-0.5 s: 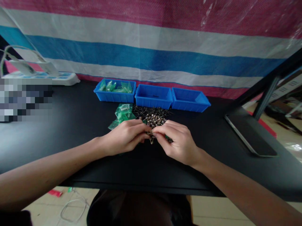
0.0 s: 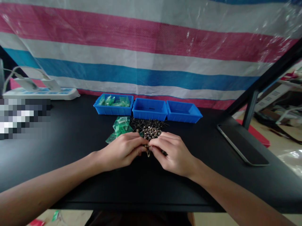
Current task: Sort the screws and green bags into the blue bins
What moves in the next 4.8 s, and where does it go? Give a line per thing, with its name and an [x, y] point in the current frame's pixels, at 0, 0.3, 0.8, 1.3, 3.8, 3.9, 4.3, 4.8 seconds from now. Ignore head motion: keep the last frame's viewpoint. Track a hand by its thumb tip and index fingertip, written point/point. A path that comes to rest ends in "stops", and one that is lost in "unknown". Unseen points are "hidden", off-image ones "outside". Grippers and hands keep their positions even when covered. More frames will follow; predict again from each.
small silver screw: [148, 146] [149, 143] [148, 142] [179, 110] [193, 111] stops
left hand: [145, 146]/[147, 149] [145, 145]/[148, 142] [145, 144]/[147, 143] [147, 153]/[151, 148] unknown
right hand: [151, 147]/[148, 148] [153, 142]/[151, 144] [151, 145]/[149, 144] [183, 111]/[179, 113] [165, 125]/[159, 120] [164, 125]/[160, 123] [165, 125]/[163, 127] [163, 131]/[162, 135]

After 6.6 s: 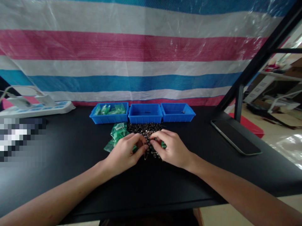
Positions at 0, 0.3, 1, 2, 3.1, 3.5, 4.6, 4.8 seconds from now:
left hand: [146, 145]/[146, 145] [143, 141]/[143, 139] [142, 141]/[143, 139] [143, 141]/[148, 140] [144, 141]/[147, 143] [144, 142]/[148, 141] [143, 145]/[149, 145] [143, 145]/[149, 144]
right hand: [152, 141]/[150, 141] [153, 142]/[150, 144] [151, 144]/[148, 144] [151, 144]/[147, 144] [150, 147]/[147, 148] [151, 144]/[150, 146] stops

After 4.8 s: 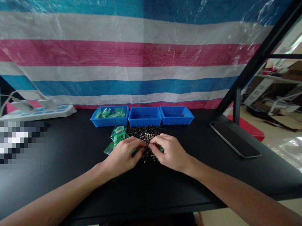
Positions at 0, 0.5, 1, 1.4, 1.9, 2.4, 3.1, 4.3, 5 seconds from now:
left hand: [142, 148]/[148, 147] [142, 149]/[146, 150] [141, 151]/[144, 152] [143, 151]/[149, 152] [143, 152]/[147, 156] [144, 152]/[146, 156] [144, 152]/[147, 156] stops
right hand: [150, 145]/[151, 148] [150, 148]/[150, 150] [149, 148]/[149, 151] [149, 149]/[149, 151] [149, 150]/[148, 151] [148, 151]/[149, 151] [149, 152]/[148, 153] [150, 149]/[151, 152] [150, 148]/[152, 152]

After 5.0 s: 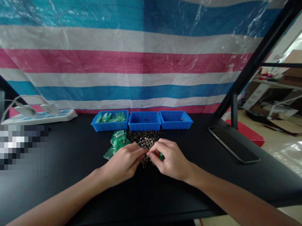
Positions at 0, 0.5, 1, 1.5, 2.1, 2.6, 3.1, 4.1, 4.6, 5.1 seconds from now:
small dark screw: [147, 153] [147, 153] [147, 151] [146, 151] [145, 152] [146, 153] [146, 153] [151, 148] [150, 147] hidden
left hand: [144, 155]/[147, 159] [142, 153]/[148, 153] [142, 152]/[147, 154] [142, 151]/[149, 150] [141, 150]/[146, 152] [141, 152]/[146, 155] [143, 152]/[144, 159] unknown

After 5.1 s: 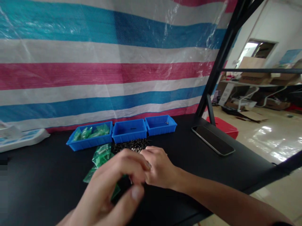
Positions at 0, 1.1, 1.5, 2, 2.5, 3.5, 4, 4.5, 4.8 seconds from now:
left hand: [130, 181]/[135, 174] [131, 162]/[130, 170] [132, 162]/[132, 170] [133, 162]/[133, 168] [133, 164]/[137, 162] [133, 165]/[133, 174] stops
right hand: [139, 163]/[141, 168] [135, 164]/[134, 161] [137, 162]/[134, 162] [136, 162]/[135, 159] [137, 162]/[138, 165] [137, 164]/[134, 165] [136, 165]/[138, 170] [137, 167]/[134, 166] [138, 166]/[134, 167]

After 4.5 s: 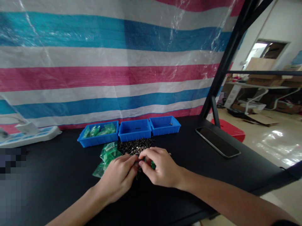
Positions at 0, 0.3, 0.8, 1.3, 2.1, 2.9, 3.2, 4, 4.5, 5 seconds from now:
small dark screw: [139, 161] [140, 161] [143, 153] [143, 156] [141, 158] [139, 157] [140, 157] [139, 159] stops
left hand: [138, 162]/[138, 171] [138, 161]/[137, 171] [137, 164]/[141, 167] [143, 179]/[144, 175] [146, 180]/[147, 183] [138, 155]/[138, 154] [137, 160]/[142, 156] [136, 165]/[139, 168] [135, 165]/[137, 170] [137, 165]/[140, 167]
right hand: [142, 162]/[140, 162] [143, 162]/[140, 163] [146, 154]/[143, 156] [145, 156]/[145, 159] [144, 158]/[144, 162] [140, 160]/[142, 162] [142, 158]/[145, 165] [141, 159]/[139, 160] [141, 159]/[140, 158] [142, 161]/[140, 162]

